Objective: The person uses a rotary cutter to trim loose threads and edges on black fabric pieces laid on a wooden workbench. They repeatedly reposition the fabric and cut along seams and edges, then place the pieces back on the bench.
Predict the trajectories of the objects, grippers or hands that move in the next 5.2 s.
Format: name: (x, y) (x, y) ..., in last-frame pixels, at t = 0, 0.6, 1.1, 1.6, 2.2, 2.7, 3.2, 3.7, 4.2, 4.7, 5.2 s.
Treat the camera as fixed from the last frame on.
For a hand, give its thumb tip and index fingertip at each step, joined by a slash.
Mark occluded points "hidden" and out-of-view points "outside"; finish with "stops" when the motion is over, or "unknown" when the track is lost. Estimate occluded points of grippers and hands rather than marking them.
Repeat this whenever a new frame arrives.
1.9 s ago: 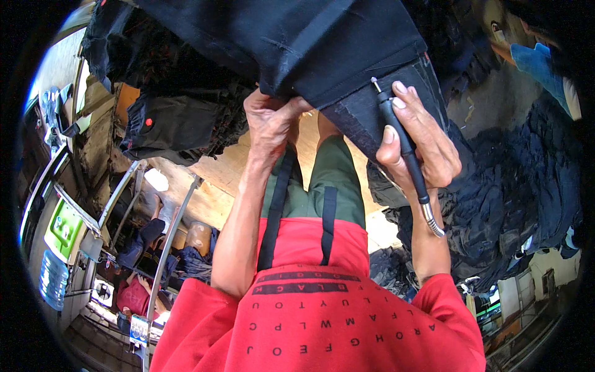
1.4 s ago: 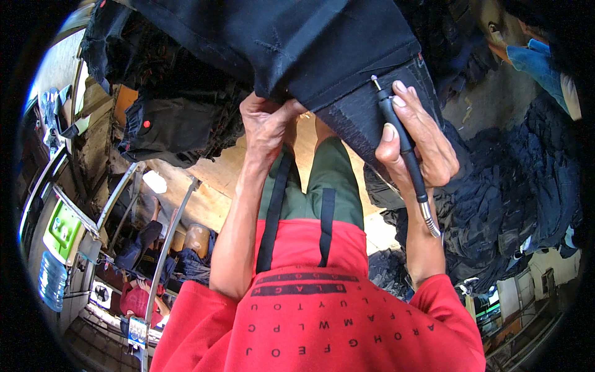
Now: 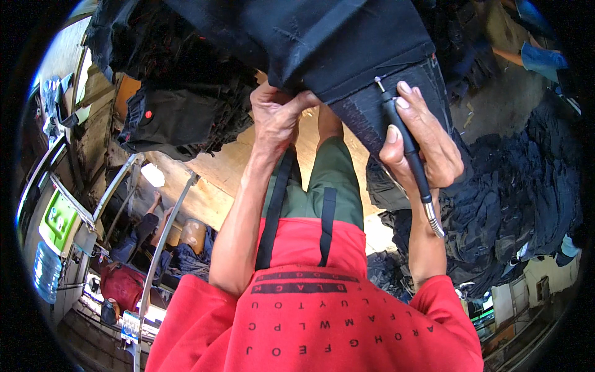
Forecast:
black rotary tool with flexible shaft: (407, 144) (392, 139) (379, 142) (404, 133) (472, 136) (413, 79) (455, 229) (413, 253) (390, 258) (378, 245) (404, 169)
black denim shorts: (321, 42) (323, 36) (324, 37) (322, 36) outside outside (427, 145) (386, 196) (137, 114) (108, 25) (108, 25)
left hand: (317, 97)/(308, 76) (316, 87)/(308, 68) (316, 87)/(309, 69) (315, 87)/(308, 69) (292, 78)/(239, 47) outside (445, 92)/(423, 82) (362, 138)/(360, 129) (122, 140)/(122, 135) (92, 56)/(82, 46) (321, 148)/(344, 140)
right hand: (395, 120)/(402, 98) (378, 119)/(380, 93) (365, 123)/(362, 101) (389, 113)/(393, 88) (482, 104)/(477, 78) (414, 30)/(425, 23) (478, 219)/(484, 215) (432, 230)/(437, 227) (395, 232)/(409, 224) (392, 225)/(399, 215) (407, 150)/(431, 163)

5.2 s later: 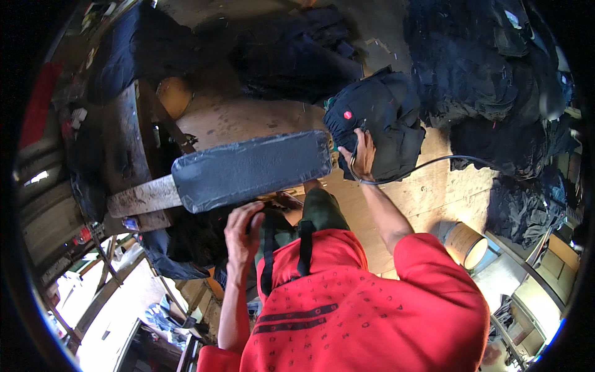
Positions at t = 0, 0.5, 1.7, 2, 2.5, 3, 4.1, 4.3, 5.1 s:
black rotary tool with flexible shaft: (356, 153) (373, 159) (248, 188) (255, 161) (253, 151) (232, 192) (232, 192) (232, 191) (233, 187)
black denim shorts: (377, 121) (381, 121) (247, 162) (249, 160) (256, 160) (258, 148) (262, 155) (263, 154) (262, 161)
left hand: (261, 215)/(260, 205) (338, 124)/(350, 98) (181, 172)/(177, 157) (221, 188)/(204, 175) (219, 186)/(199, 175) (214, 189)/(190, 177) (212, 188)/(188, 177) (216, 189)/(191, 178) (216, 188)/(185, 177)
right hand: (342, 145)/(360, 128) (367, 144)/(373, 136) (224, 180)/(226, 169) (234, 168)/(229, 151) (236, 147)/(234, 135) (226, 189)/(213, 182) (227, 189)/(213, 181) (228, 187)/(214, 180) (229, 183)/(214, 176)

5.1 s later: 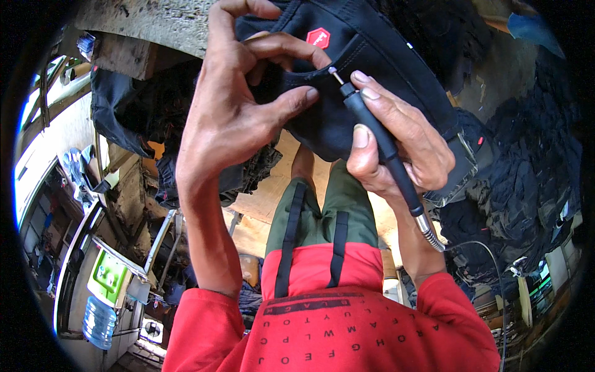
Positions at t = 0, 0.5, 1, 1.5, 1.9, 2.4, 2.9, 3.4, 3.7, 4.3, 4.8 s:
black rotary tool with flexible shaft: (383, 147) (391, 144) (397, 136) (404, 130) (397, 136) (480, 172) (420, 107) (390, 34) (401, 41) (445, 85) (375, 57)
black denim shorts: (344, 84) (348, 81) (348, 79) (348, 77) (348, 79) (350, 79) (314, 71) (274, 31) (267, 43) (267, 39) (252, 52)
left hand: (319, 95)/(275, 13) (318, 95)/(273, 12) (319, 94)/(277, 12) (314, 95)/(280, 17) (320, 94)/(278, 14) (321, 98)/(222, 1) (330, 87)/(281, 59) outside (240, 8)/outside (307, 83)/(281, 13) outside
right hand: (368, 121)/(367, 84) (369, 116)/(376, 81) (372, 111)/(383, 76) (378, 104)/(390, 70) (370, 111)/(382, 75) (475, 132)/(465, 98) (387, 76)/(417, 54) outside outside (382, 58)/(409, 31) (334, 32)/(331, 1)

